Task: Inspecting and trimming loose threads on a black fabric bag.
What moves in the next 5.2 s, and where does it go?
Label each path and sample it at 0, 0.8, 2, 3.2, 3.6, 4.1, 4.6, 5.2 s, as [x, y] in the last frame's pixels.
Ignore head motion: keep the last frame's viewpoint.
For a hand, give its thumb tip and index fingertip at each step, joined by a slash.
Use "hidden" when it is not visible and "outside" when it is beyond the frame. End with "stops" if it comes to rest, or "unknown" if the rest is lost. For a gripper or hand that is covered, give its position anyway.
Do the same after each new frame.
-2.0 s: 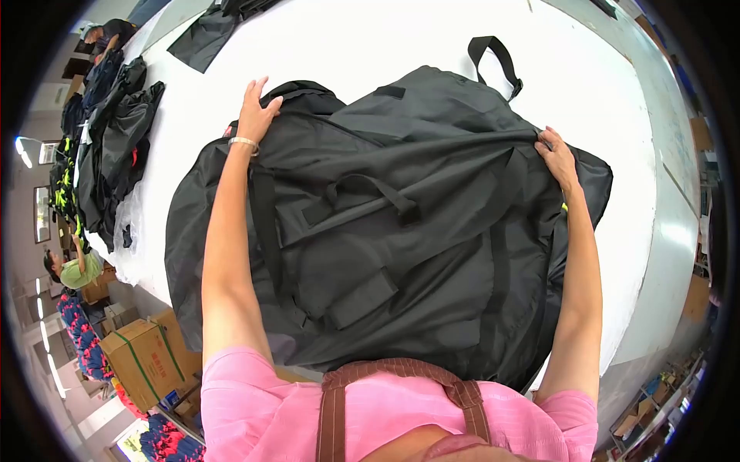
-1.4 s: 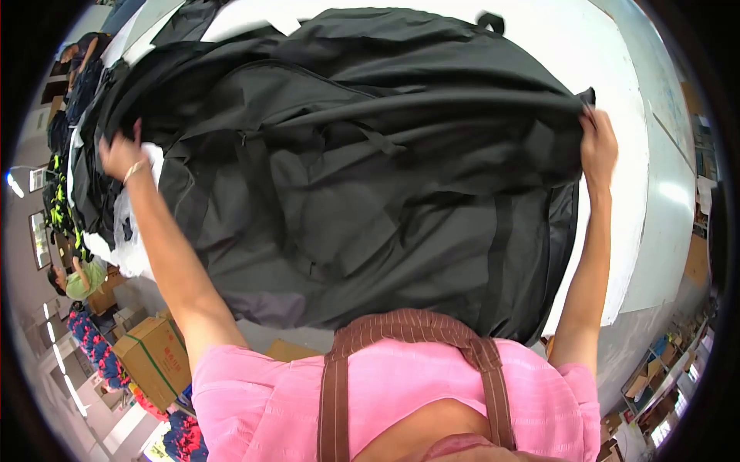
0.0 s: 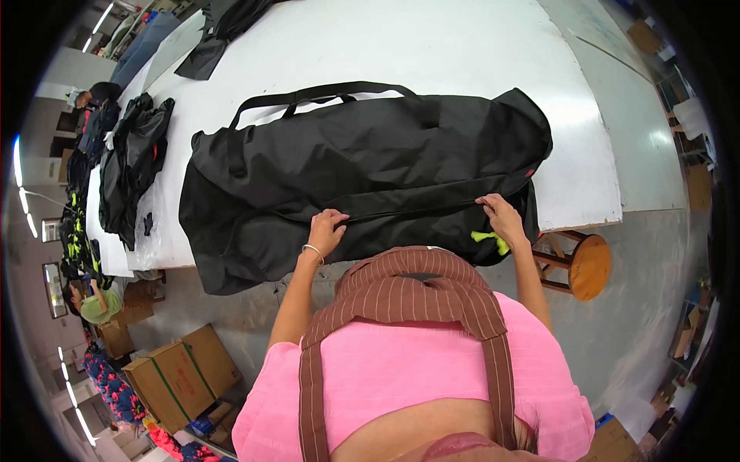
large black fabric bag: [364, 179] [371, 175] [361, 172] [293, 194] [297, 199] [289, 202] [286, 196] [290, 191]
thread snips with neon yellow ribbon: [495, 237] [490, 235] [470, 206] [320, 195] [341, 201] [342, 203] [308, 202] [314, 211]
left hand: [341, 225]/[345, 213] [418, 153]/[421, 150] [318, 125]/[343, 122] [322, 213]/[326, 213] [296, 202]/[308, 199] [268, 199]/[288, 189] [279, 194]/[298, 190] [286, 198]/[304, 196]
right hand: [485, 206]/[481, 202] [482, 197]/[478, 193] [455, 208]/[447, 201] [309, 199]/[303, 171] [342, 191]/[317, 156] [339, 203]/[322, 172] [316, 205]/[305, 195] [324, 212]/[309, 203]

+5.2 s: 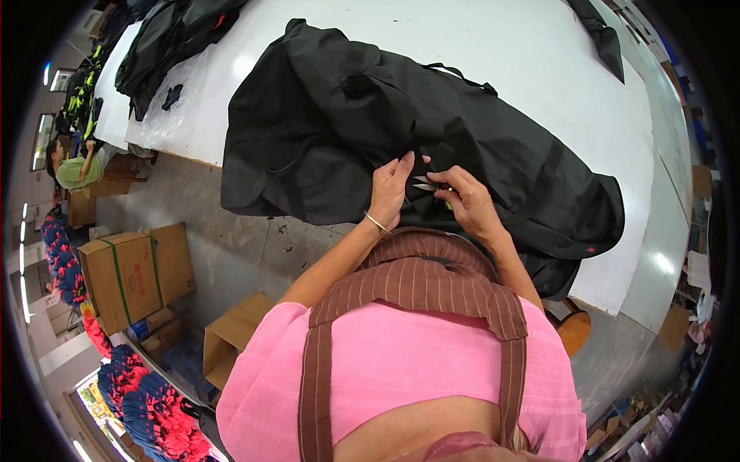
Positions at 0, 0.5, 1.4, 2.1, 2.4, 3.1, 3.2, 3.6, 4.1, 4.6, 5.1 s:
large black fabric bag: [414, 148] [413, 151] [395, 141] [380, 131] [373, 130] [352, 116] [351, 116] [352, 116] [351, 118] [352, 120] [361, 127]
thread snips with neon yellow ribbon: [432, 185] [436, 185] [457, 203] [387, 125] [344, 157] [361, 90] [362, 90] [360, 92] [359, 91] [359, 100] [365, 113]
left hand: [408, 154]/[425, 161] [410, 161]/[425, 169] [347, 105]/[369, 108] [351, 113]/[364, 118] [346, 86]/[351, 97] [340, 101]/[349, 107] [339, 102]/[348, 108] [340, 106]/[348, 111] [340, 110]/[348, 114] [338, 118]/[349, 115] [342, 126]/[349, 124]
right hand: [442, 192]/[434, 175] [441, 194]/[437, 182] [437, 223]/[430, 217] [371, 133]/[376, 125] [333, 165]/[339, 160] [360, 92]/[363, 81] [361, 93]/[366, 82] [359, 95]/[364, 86] [358, 98]/[359, 88] [361, 105]/[359, 93] [370, 119]/[366, 104]

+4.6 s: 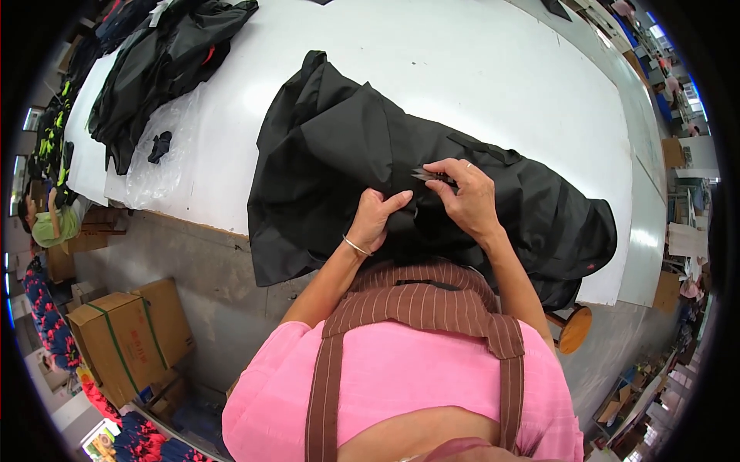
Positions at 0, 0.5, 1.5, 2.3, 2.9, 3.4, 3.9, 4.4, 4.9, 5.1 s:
large black fabric bag: [422, 194] [436, 204] [461, 220] [471, 222] [466, 217] [486, 221] [482, 219] stops
thread snips with neon yellow ribbon: [432, 176] [439, 190] [460, 209] [538, 160] [525, 207] [525, 212] [547, 191] [510, 175] [520, 179] [520, 179]
left hand: [409, 194]/[415, 187] [419, 204]/[421, 200] [434, 223]/[434, 228] [386, 267]/[380, 244] [392, 225]/[374, 223] [501, 170]/[494, 168] [496, 164]/[488, 166] unknown
right hand: [434, 180]/[433, 168] [444, 195]/[442, 181] [461, 213]/[461, 201] [527, 167]/[531, 153] [523, 207]/[529, 197] [521, 213]/[529, 199] [543, 195]/[546, 182] [511, 178]/[512, 174] [520, 180]/[521, 177] [519, 179]/[520, 176]

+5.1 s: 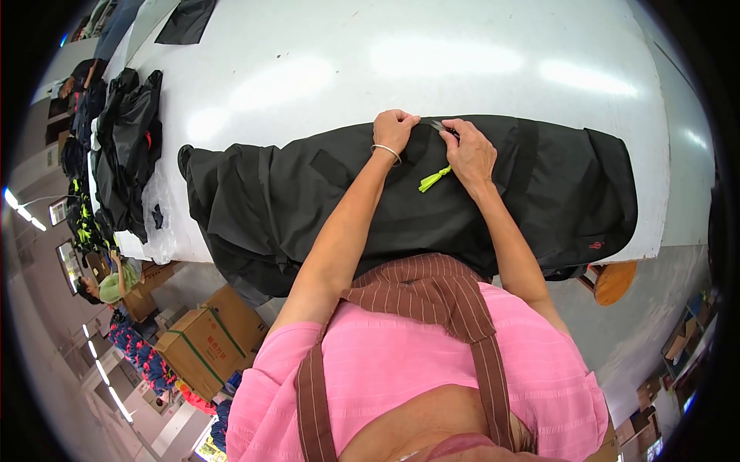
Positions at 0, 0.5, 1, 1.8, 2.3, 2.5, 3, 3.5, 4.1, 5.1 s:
large black fabric bag: [414, 194] [393, 199] [368, 203] [360, 203] [355, 202] [350, 204] [341, 202] [349, 216] [321, 223] [316, 239]
thread snips with neon yellow ribbon: [446, 129] [440, 125] [358, 145] [354, 146] [334, 148] [338, 137] [350, 123] [410, 153] [416, 134] [278, 178]
left hand: [418, 119]/[412, 124] [423, 124]/[415, 129] [316, 154]/[316, 149] [327, 147]/[324, 143] [319, 148]/[317, 150] [310, 147]/[310, 149] [210, 159]/[207, 170] [240, 270]/[246, 263] [234, 293]/[235, 281] [243, 281]/[240, 275]
right hand: [444, 131]/[448, 125] [438, 127]/[440, 122] [357, 149]/[355, 138] [342, 145]/[330, 142] [337, 149]/[332, 143] [337, 142]/[334, 132] [345, 129]/[356, 122] [402, 151]/[410, 149] [406, 133]/[417, 131] [272, 186]/[268, 182]

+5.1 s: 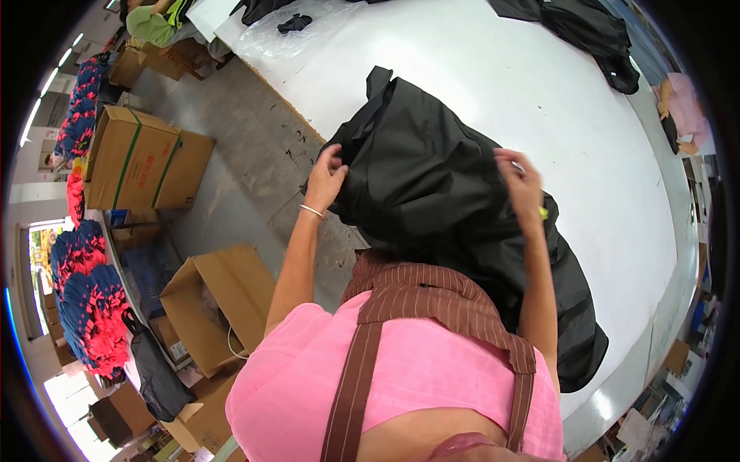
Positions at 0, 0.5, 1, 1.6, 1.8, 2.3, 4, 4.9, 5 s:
large black fabric bag: [462, 219] [469, 210] [461, 201] [456, 193] [456, 193] [455, 189] [499, 236] [463, 193] [451, 190]
thread snips with neon yellow ribbon: [518, 169] [454, 197] [456, 169] [443, 144] [445, 142] [443, 140] [568, 390] hidden hidden
left hand: [341, 162]/[344, 155] [419, 135]/[397, 124] [410, 132]/[401, 141] [410, 129]/[401, 142] [410, 128]/[401, 141] [410, 128]/[400, 139] [454, 187]/[465, 168] [336, 34]/[342, 28] [315, 32]/[317, 26]
right hand: [507, 165]/[503, 157] [455, 202]/[446, 188] [451, 176]/[450, 162] [444, 151]/[448, 147] [445, 150]/[449, 146] [444, 150]/[449, 145] [562, 381]/[565, 386] [538, 249]/[547, 225] [480, 215]/[489, 184]

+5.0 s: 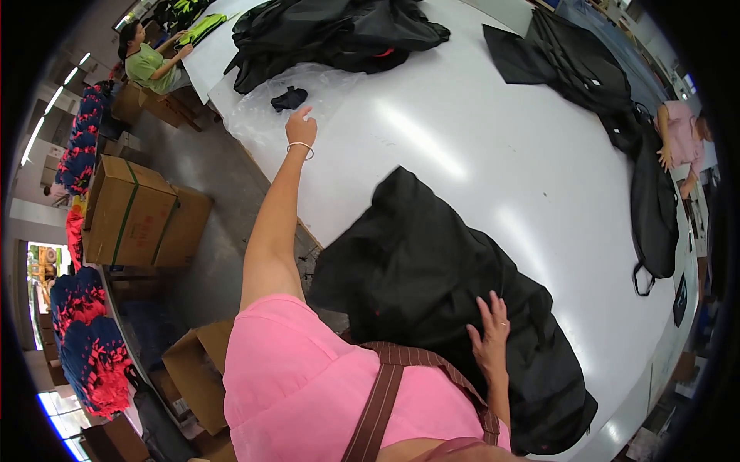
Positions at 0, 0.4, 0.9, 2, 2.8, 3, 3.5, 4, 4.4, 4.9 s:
large black fabric bag: [451, 300] [443, 292] [432, 281] [432, 281] [432, 281] [432, 281] [441, 278] [443, 292] stops
small dark navy cloth: [289, 98] [289, 98] [289, 98] [303, 88] [367, 105] [392, 152] [449, 231] [456, 280] [465, 282] [487, 287]
left hand: [311, 118]/[312, 109] [318, 140]/[317, 120] [339, 103]/[327, 83] [333, 100]/[333, 90] [353, 123]/[355, 114] [375, 176]/[392, 155] [421, 177]/[417, 183] [406, 216]/[416, 218] [401, 213]/[414, 219] [405, 193]/[388, 197]
right hand: [478, 328]/[489, 301] [469, 285]/[478, 264] [427, 119]/[422, 127] [399, 85]/[401, 90] [355, 131]/[384, 108] [396, 152]/[410, 143] [439, 231]/[447, 232] [443, 277]/[452, 274] [451, 276]/[453, 275] [486, 278]/[480, 275]

